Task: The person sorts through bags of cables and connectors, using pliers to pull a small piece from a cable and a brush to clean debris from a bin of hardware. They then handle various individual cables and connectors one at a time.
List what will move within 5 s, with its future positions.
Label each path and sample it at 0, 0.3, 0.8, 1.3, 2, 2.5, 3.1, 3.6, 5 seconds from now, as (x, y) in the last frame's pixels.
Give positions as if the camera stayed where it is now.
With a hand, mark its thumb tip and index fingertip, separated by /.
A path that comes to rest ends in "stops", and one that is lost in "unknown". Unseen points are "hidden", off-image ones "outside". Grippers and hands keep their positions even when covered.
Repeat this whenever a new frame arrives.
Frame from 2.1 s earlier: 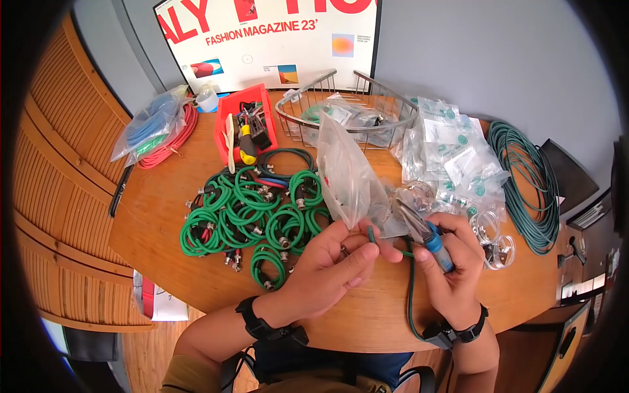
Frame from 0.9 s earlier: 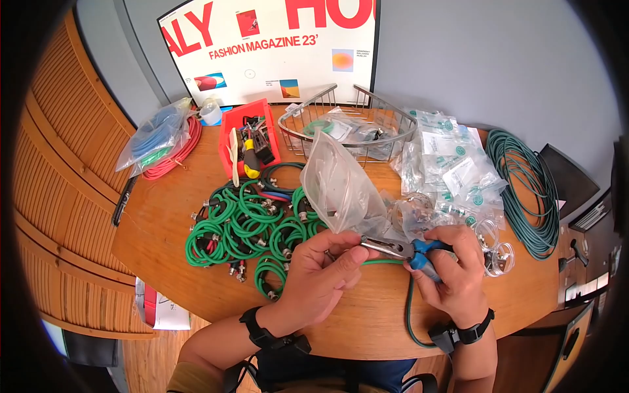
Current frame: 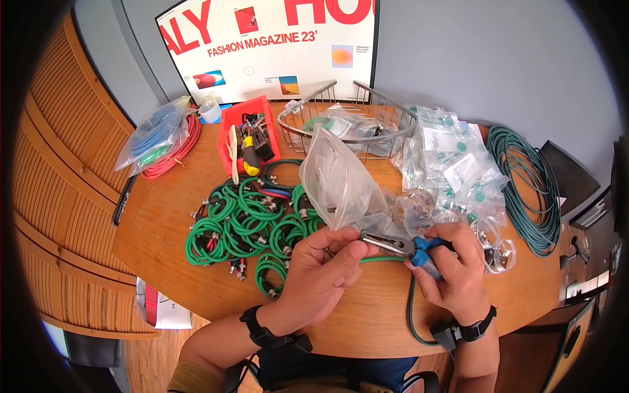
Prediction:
blue-handled needle-nose pliers: (410, 249) (413, 255) (410, 245) (410, 251) (406, 253) (412, 254) (416, 271) (421, 276) (417, 268)
short cable with dark green end: (346, 246) (347, 245) (348, 245) (354, 251) (356, 252) (360, 261) (359, 274) stops
right hand: (414, 264)/(435, 259) (413, 271)/(434, 267) (408, 264)/(424, 255) (406, 267)/(421, 259) (399, 273)/(404, 263) (409, 270)/(431, 259) (412, 274)/(430, 248) (424, 266)/(436, 247) (419, 263)/(442, 254)

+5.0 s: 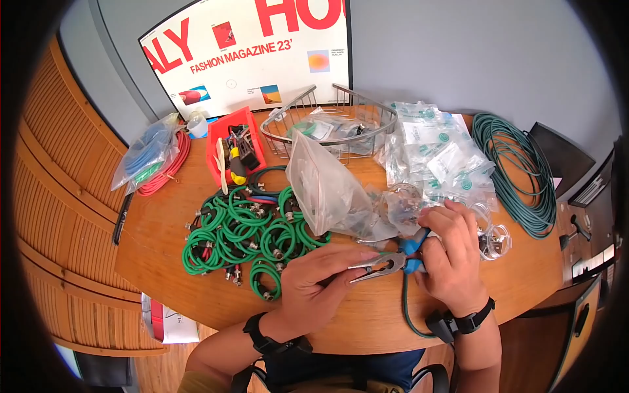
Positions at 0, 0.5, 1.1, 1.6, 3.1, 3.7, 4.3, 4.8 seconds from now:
short cable with dark green end: (345, 272) (345, 270) (347, 271) (345, 266) (347, 263) (338, 260) stops
left hand: (357, 271)/(369, 253) (352, 276)/(367, 254) (357, 274)/(366, 259) (356, 268)/(367, 249) (352, 264)/(362, 249) (353, 262)/(357, 248) (353, 260)/(365, 253) (354, 260)/(365, 257)
right hand: (404, 255)/(426, 244) (410, 255)/(432, 249) (406, 258)/(418, 239) (410, 260)/(426, 249) (410, 257)/(424, 246) (406, 265)/(418, 256) (403, 258)/(418, 247) (404, 257)/(417, 245)

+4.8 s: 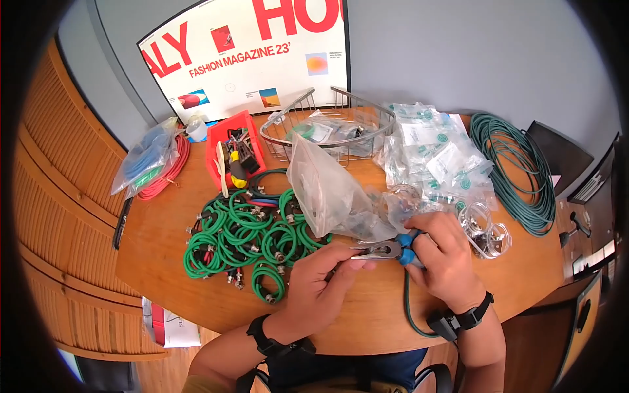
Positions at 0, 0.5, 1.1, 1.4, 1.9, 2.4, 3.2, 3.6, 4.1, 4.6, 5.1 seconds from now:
blue-handled needle-nose pliers: (398, 250) (397, 257) (400, 261) (398, 260) (395, 256) (392, 260) (378, 281) (376, 278) (385, 252) (390, 258) (393, 251)
short cable with dark green end: (344, 261) (347, 264) (347, 272) (350, 268) (348, 264) (349, 262) (337, 257) (314, 248) (336, 252) (346, 255) (343, 256)
left hand: (356, 261)/(366, 258) (359, 264)/(369, 262) (356, 271)/(365, 258) (357, 268)/(369, 265) (359, 266)/(367, 265) (359, 268)/(362, 268) (340, 257)/(355, 246) (298, 228)/(319, 229) (324, 237)/(341, 234) (340, 254)/(356, 246) (345, 256)/(358, 247)
right hand: (405, 257)/(418, 245) (406, 263)/(418, 252) (410, 261)/(425, 252) (406, 267)/(419, 254) (403, 262)/(415, 251) (390, 273)/(405, 262) (389, 289)/(380, 314) (369, 299)/(367, 296) (387, 268)/(399, 253) (397, 270)/(410, 258) (400, 261)/(412, 247)

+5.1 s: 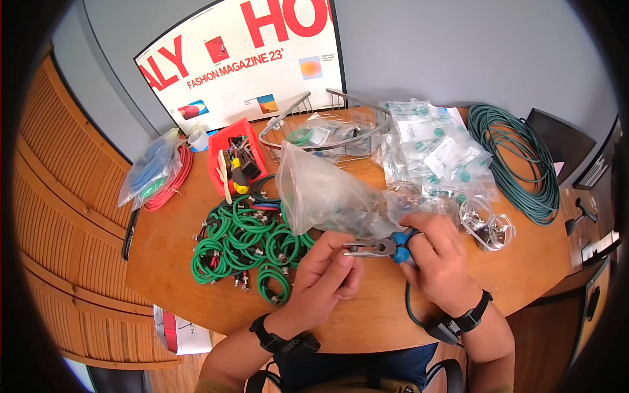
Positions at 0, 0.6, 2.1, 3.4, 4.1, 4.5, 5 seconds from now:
left hand: (343, 254)/(356, 245) (351, 257)/(358, 248) (354, 259)/(360, 250) (360, 260)/(364, 250) stops

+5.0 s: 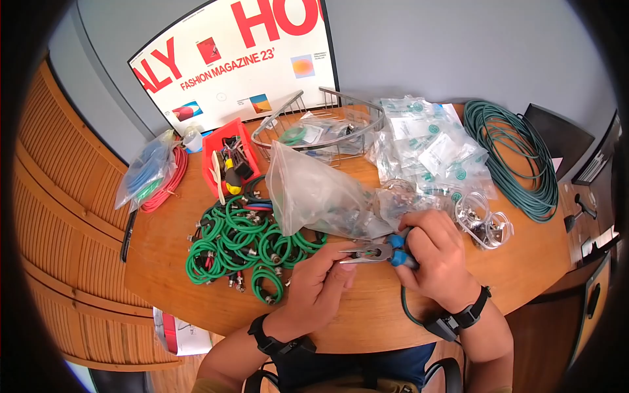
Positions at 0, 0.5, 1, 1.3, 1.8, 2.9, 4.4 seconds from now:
blue-handled needle-nose pliers: (390, 252) (390, 255) (388, 249) (384, 250) (385, 253) (378, 245) (378, 251)
left hand: (350, 260)/(359, 251) (348, 263)/(358, 258) (348, 259)/(356, 259) (347, 258)/(358, 262) (345, 257)/(350, 272) (337, 253)/(338, 254) (342, 250)/(343, 254)
right hand: (395, 254)/(411, 242) (394, 258)/(408, 245) (392, 256)/(405, 242) (391, 259)/(399, 245) (388, 258)/(394, 242) (387, 260)/(395, 243) (384, 265)/(397, 253)

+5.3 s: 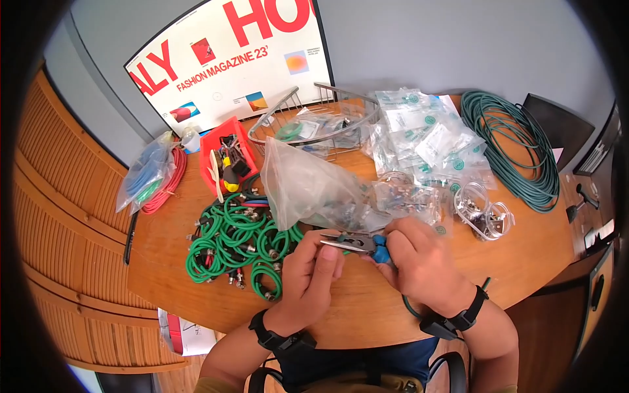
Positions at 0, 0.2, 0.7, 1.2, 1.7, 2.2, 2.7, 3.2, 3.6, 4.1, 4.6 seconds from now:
short cable with dark green end: (322, 247) (323, 250) (326, 252) (323, 255) (321, 259) (323, 261) (320, 263) (319, 256) stops
left hand: (331, 246)/(343, 243) (336, 247)/(343, 241) (338, 252)/(344, 245) (338, 252)/(340, 248) (332, 259)/(337, 248) (342, 259)/(342, 246) (341, 258)/(343, 243) (334, 254)/(343, 238) (328, 252)/(335, 234) stops
right hand: (374, 258)/(389, 243) (374, 254)/(388, 235) (378, 266)/(390, 247) (373, 257)/(394, 240) (380, 260)/(395, 246) (381, 255)/(402, 241) (387, 258)/(402, 247) (378, 252)/(402, 238) (381, 251)/(403, 237) (378, 252)/(402, 239) (383, 259)/(401, 243)

